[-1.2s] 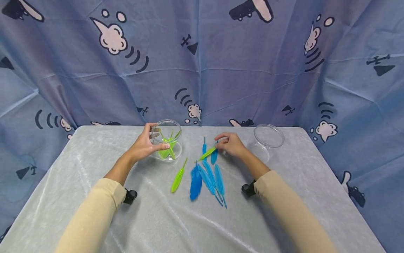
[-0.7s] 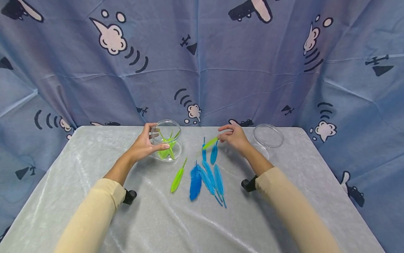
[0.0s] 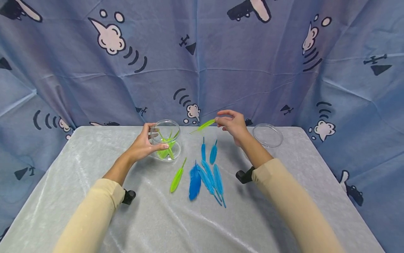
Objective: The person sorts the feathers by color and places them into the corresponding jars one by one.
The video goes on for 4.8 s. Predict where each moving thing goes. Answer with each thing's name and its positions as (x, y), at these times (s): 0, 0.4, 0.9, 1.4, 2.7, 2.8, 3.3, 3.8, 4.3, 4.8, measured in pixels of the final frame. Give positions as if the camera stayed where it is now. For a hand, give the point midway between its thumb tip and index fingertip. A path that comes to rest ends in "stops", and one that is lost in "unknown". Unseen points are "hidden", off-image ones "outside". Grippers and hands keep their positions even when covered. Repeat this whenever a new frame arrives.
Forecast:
green feather: (205, 125) (198, 118) (187, 117) (176, 125) (173, 147) stops
right hand: (223, 116) (217, 109) (205, 107) (192, 114) (185, 125) (187, 125) (193, 136) (193, 148) (190, 154) (191, 158)

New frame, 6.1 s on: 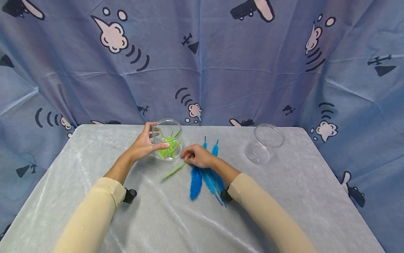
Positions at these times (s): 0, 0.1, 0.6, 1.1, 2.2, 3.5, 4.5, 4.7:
green feather: (174, 171) (176, 170) (178, 157) (179, 148) (180, 126) (171, 136) (173, 139) (173, 139)
right hand: (192, 160) (192, 158) (196, 148) (202, 134) (203, 112) (183, 123) (193, 120) (210, 113)

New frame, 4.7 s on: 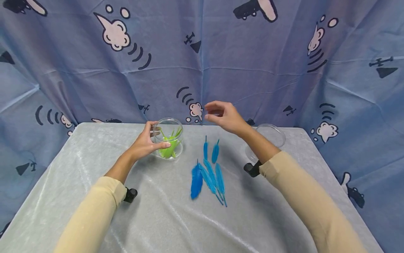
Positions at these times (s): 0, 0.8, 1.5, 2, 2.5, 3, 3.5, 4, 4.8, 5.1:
left hand: (171, 132) (171, 132) (172, 131) (172, 131) (173, 117) (207, 138) (209, 149) (206, 153) (207, 155) (205, 152)
right hand: (212, 113) (273, 118) (277, 131) (275, 134) stops

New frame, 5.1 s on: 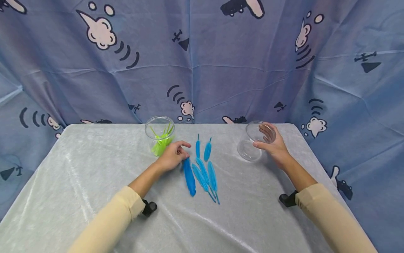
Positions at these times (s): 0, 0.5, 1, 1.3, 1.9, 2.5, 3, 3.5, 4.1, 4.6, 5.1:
dark blue feather: (189, 176) (200, 164) (217, 153) (225, 143) (242, 132) (255, 132) (257, 136) (250, 143) stops
left hand: (196, 151) (203, 140) (214, 134) (219, 129) (234, 121) (249, 125) (256, 125) (263, 134) (240, 141) (210, 153) (204, 162)

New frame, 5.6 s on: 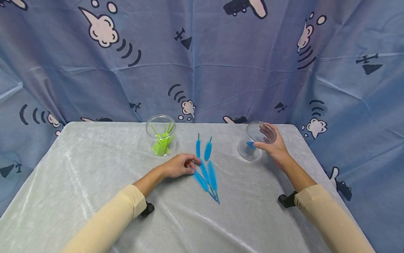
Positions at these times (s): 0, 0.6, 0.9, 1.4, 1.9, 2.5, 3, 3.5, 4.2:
light blue feather: (201, 181) (203, 178) (212, 169) (225, 146) (236, 126) (242, 124) (252, 131) (254, 141) (254, 141)
left hand: (205, 168) (206, 161) (212, 151) (220, 132) (226, 118) (237, 115) (249, 121) (262, 131) (234, 137)

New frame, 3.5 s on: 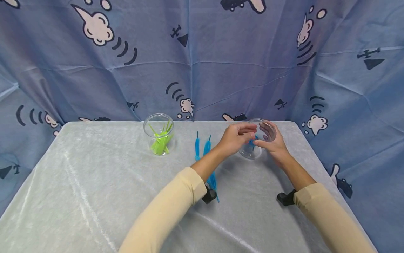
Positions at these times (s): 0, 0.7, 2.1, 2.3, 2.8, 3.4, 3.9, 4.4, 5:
light blue feather: (205, 173) (205, 173) (205, 173) (204, 172) (205, 172) (206, 160) (217, 138) (235, 118) (253, 114)
left hand: (261, 129) (232, 135) (206, 157) (206, 157) (207, 155) (211, 138) (221, 120) (232, 100) (250, 99)

